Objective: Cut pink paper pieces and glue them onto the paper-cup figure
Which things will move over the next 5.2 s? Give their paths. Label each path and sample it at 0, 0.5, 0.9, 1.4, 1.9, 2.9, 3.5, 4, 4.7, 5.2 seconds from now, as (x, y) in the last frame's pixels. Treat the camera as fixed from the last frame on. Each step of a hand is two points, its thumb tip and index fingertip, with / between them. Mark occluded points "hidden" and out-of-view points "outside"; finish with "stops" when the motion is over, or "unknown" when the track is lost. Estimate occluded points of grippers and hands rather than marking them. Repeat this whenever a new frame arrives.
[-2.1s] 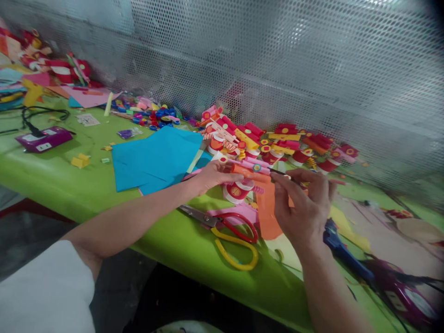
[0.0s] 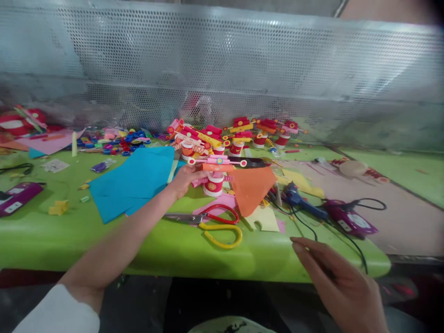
left hand: (211, 173)/(209, 165) (207, 163)/(206, 166) (209, 163)/(207, 165) (214, 165)/(212, 165) (216, 164)/(214, 163) (219, 169)/(214, 167) (219, 174)/(212, 163) stops
right hand: (294, 250)/(291, 243) (272, 215)/(269, 213) (246, 194)/(249, 206) (246, 192)/(248, 205) (243, 192)/(246, 204) (229, 167)/(233, 168) stops

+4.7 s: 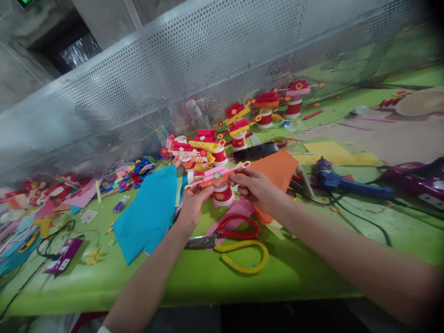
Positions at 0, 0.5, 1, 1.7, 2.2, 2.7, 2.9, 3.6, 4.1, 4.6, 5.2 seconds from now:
left hand: (216, 185)/(209, 177) (215, 185)/(208, 177) (215, 184)/(211, 176) (214, 185)/(209, 178) (210, 181)/(209, 176) (213, 185)/(208, 176) (212, 183)/(207, 177) (208, 180)/(205, 178) (208, 178)/(206, 178) (194, 175)/(193, 179) (211, 186)/(208, 179)

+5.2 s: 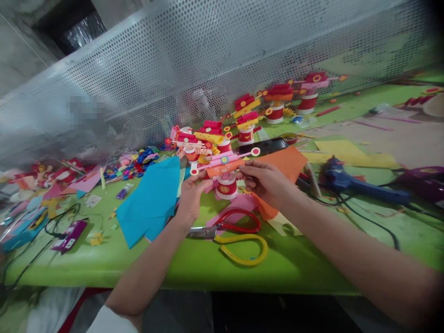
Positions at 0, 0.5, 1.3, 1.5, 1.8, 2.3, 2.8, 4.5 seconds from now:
left hand: (215, 179)/(213, 171) (219, 179)/(220, 171) (218, 179)/(219, 175) (220, 182)/(221, 175) (219, 177)/(222, 175) (215, 172)/(217, 172) (212, 169)/(218, 170) (206, 168)/(214, 167)

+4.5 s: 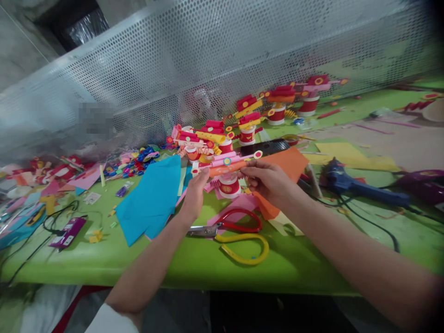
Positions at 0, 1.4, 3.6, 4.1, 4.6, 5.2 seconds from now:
paper-cup figure with pink and orange hat: (228, 177) (227, 176) (228, 177) (227, 178) (233, 166) (241, 150)
left hand: (208, 167)/(216, 166) (201, 168)/(212, 169) (191, 167)/(189, 167) (192, 168)/(190, 167) (192, 167)/(189, 168) (224, 183)/(230, 183)
right hand: (238, 171)/(245, 169) (245, 169)/(252, 165) (234, 186)/(235, 173) (232, 187)/(231, 173) unknown

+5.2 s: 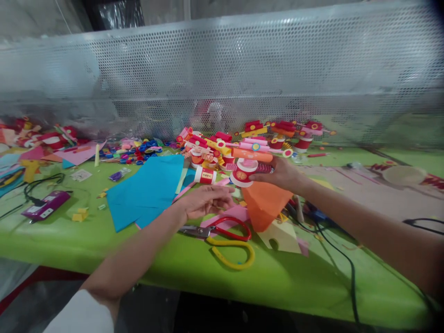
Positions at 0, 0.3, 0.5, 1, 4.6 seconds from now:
paper-cup figure with pink and orange hat: (247, 165) (257, 161) (273, 160) (255, 177) (224, 185)
left hand: (230, 189)/(232, 191) (217, 227)/(218, 222) (225, 218)/(231, 209) (206, 169)/(204, 172) (201, 206)/(207, 204)
right hand: (247, 177)/(247, 163) (256, 173)/(256, 159) (271, 171)/(271, 157) (257, 187)/(257, 174) (225, 189)/(221, 183)

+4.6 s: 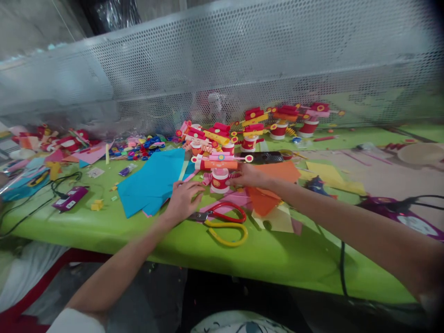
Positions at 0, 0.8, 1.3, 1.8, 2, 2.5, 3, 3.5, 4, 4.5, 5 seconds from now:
scissors with red and yellow handles: (212, 219) (210, 224) (191, 218) (193, 218) (195, 218) stops
orange paper sheet: (271, 188) (271, 188) (271, 174) (278, 172) stops
notched pink paper piece: (229, 202) (229, 202) (230, 202) (245, 202) (248, 200) (249, 187) (252, 184) (242, 190) (232, 197) stops
long pink paper strip: hidden (260, 205) (260, 205) (260, 205) (260, 205) (260, 205) (286, 218) (270, 234) (265, 231) (252, 225) (240, 221)
pale yellow paper scrap: (276, 218) (276, 218) (276, 218) (276, 218) (276, 218) (276, 218) (287, 203) (277, 194) (282, 203) stops
left hand: (201, 194)/(206, 192) (215, 219)/(221, 223) (202, 206)/(212, 202) (207, 203)/(214, 198) (222, 210)/(228, 209) (247, 211)/(248, 206) (270, 211)/(272, 208) (257, 185)/(268, 184) (196, 190)/(192, 196) (205, 243)/(206, 230) (196, 232)/(200, 220)
right hand: (223, 177)/(220, 172) (256, 201)/(244, 204) (253, 215)/(234, 213) (270, 208)/(264, 212) (277, 217)/(275, 226) (319, 250)/(310, 247) (308, 240)/(296, 231) (320, 259)/(303, 255) (316, 244)/(299, 243) (294, 241)/(281, 237) (278, 238)/(267, 234)

